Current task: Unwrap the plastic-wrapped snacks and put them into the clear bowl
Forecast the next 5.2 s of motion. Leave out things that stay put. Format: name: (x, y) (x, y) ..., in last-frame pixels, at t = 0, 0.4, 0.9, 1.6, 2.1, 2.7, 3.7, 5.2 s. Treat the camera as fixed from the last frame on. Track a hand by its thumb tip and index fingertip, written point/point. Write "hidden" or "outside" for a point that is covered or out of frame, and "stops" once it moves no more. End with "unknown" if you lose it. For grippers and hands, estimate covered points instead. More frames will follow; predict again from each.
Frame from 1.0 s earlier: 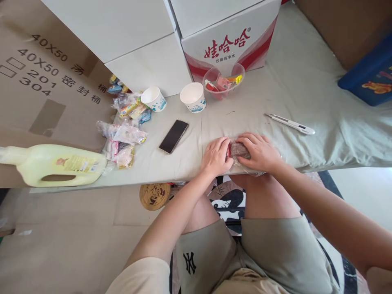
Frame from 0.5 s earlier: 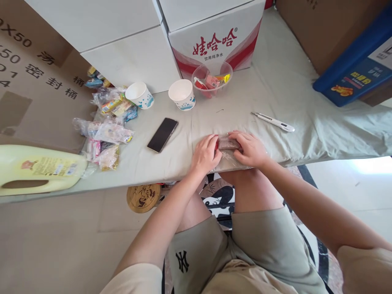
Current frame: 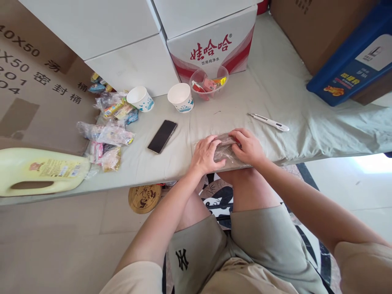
red and brown snack packet: (225, 142) (226, 144) (230, 146) (217, 149) (205, 152) (226, 120) (205, 83) (205, 83)
clear plastic wrap: (225, 150) (228, 148) (229, 148) (225, 131) (228, 160) (234, 162) (234, 162) (217, 160)
left hand: (223, 158)/(221, 142) (214, 147)/(215, 150) (215, 144)/(214, 146) (219, 134)/(218, 138) (196, 149)/(196, 143) (192, 155)/(194, 146) (193, 156)/(195, 148) (186, 154)/(184, 160)
right hand: (235, 144)/(227, 136) (244, 138)/(236, 132) (242, 134)/(235, 136) (240, 164)/(234, 161) (206, 156)/(205, 147) (219, 127)/(223, 131) (241, 170)/(232, 162) (251, 147)/(253, 147)

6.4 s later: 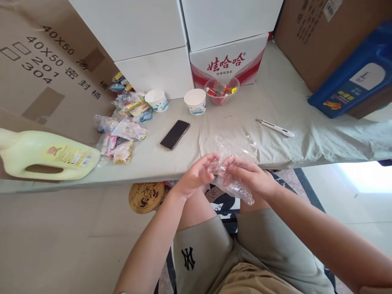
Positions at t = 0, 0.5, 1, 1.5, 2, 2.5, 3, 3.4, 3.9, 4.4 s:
clear plastic wrap: (233, 169) (219, 170) (218, 175) (212, 173) (205, 163) (217, 172) (239, 166) (176, 134) (176, 135) (180, 132)
black smartphone: (175, 135) (175, 135) (175, 135) (175, 135) (175, 135) (175, 135) (175, 135) (175, 135) (178, 133) (181, 130)
left hand: (217, 173)/(218, 156) (211, 178)/(212, 171) (203, 174)/(204, 172) (208, 163)/(200, 164) (205, 161)/(204, 156) (202, 160)/(201, 162) (241, 170)/(235, 158) (175, 139)/(174, 137) (180, 132)/(177, 135) (180, 140)/(179, 133)
right hand: (228, 167)/(224, 170) (222, 176)/(215, 180) (222, 165)/(220, 164) (213, 166)/(220, 157) (211, 162)/(214, 164) (234, 157)/(235, 163) (241, 168)/(242, 155) (252, 146)/(249, 141) (235, 149)/(232, 151) (234, 150)/(231, 152)

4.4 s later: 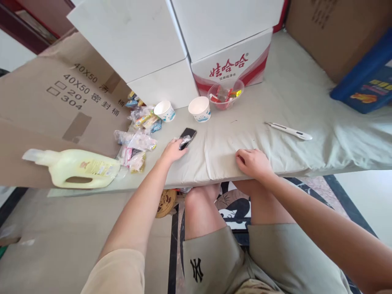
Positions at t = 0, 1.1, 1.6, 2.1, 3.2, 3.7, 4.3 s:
clear plastic wrap: (185, 141) (219, 83) (209, 83) hidden hidden hidden hidden
yellow snack packet: (137, 162) hidden hidden hidden (171, 165) (225, 142) (237, 138)
clear plastic wrap: (137, 160) hidden hidden hidden (170, 164) (224, 140) (237, 137)
left hand: (185, 149)/(184, 142) (221, 87)/(221, 81) (204, 88)/(207, 87) (202, 105)/(205, 105) (168, 177)/(173, 168) (215, 154)/(222, 154) (230, 155)/(230, 141)
right hand: (239, 158)/(237, 160) (237, 155)/(237, 159) (238, 155)/(237, 159) (238, 155)/(237, 159) (238, 161)/(238, 162) (237, 160)/(238, 160) (243, 153)/(245, 137)

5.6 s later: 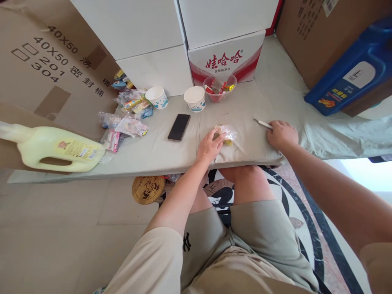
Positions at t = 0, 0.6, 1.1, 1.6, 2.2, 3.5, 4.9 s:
yellow snack packet: (227, 136) (224, 134) (224, 137) (226, 137) (216, 143) (220, 141) (219, 139)
clear plastic wrap: (227, 134) (226, 134) (225, 136) (225, 136) (216, 140) (217, 140) (224, 150)
white utility knife: (269, 127) (234, 128) (248, 141) (269, 112) stops
left hand: (220, 141)/(225, 134) (221, 142)/(225, 136) (221, 142)/(227, 136) (227, 144)/(220, 134) (201, 136)/(201, 134) (195, 137)/(197, 136) (208, 150)/(208, 136)
right hand: (268, 129)/(268, 126) (234, 131)/(230, 131) (245, 144)/(237, 140) (231, 147)/(230, 132) (232, 147)/(227, 139) (237, 140)/(239, 124) (221, 147)/(217, 133)

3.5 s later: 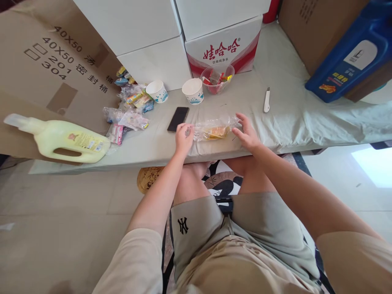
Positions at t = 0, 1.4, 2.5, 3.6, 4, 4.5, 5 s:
yellow snack packet: (216, 131) (219, 131) (220, 71) (224, 70) stops
clear plastic wrap: (213, 130) (221, 140) (216, 132) stops
left hand: (192, 128)/(194, 127) (205, 141)/(205, 127) (202, 139)/(205, 133) stops
right hand: (231, 129)/(234, 115) (218, 137)/(214, 124) (211, 73)/(219, 57) (233, 128)/(232, 125) stops

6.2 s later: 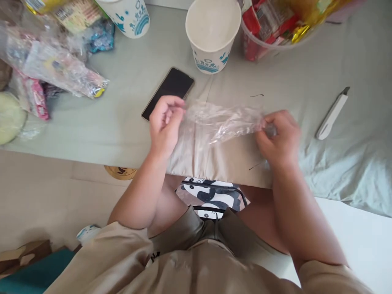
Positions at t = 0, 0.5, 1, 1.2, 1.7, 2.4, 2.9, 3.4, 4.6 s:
clear plastic wrap: (222, 124) (238, 120) (247, 122) (259, 118) (238, 121) (247, 142) (246, 131) (238, 161) (243, 159)
left hand: (180, 108)/(183, 104) (207, 132)/(208, 131) (216, 148)/(223, 124) (209, 134)/(209, 131) (204, 117)/(201, 116) (232, 148)/(225, 114) (230, 135)/(232, 129) (228, 133)/(222, 142) (223, 144)/(220, 145)
right hand: (260, 125)/(256, 125) (257, 143)/(261, 128) (276, 140)/(267, 127) (288, 130)/(295, 112) (273, 138)/(290, 111) (245, 154)/(249, 146) (244, 149)/(250, 144) unknown

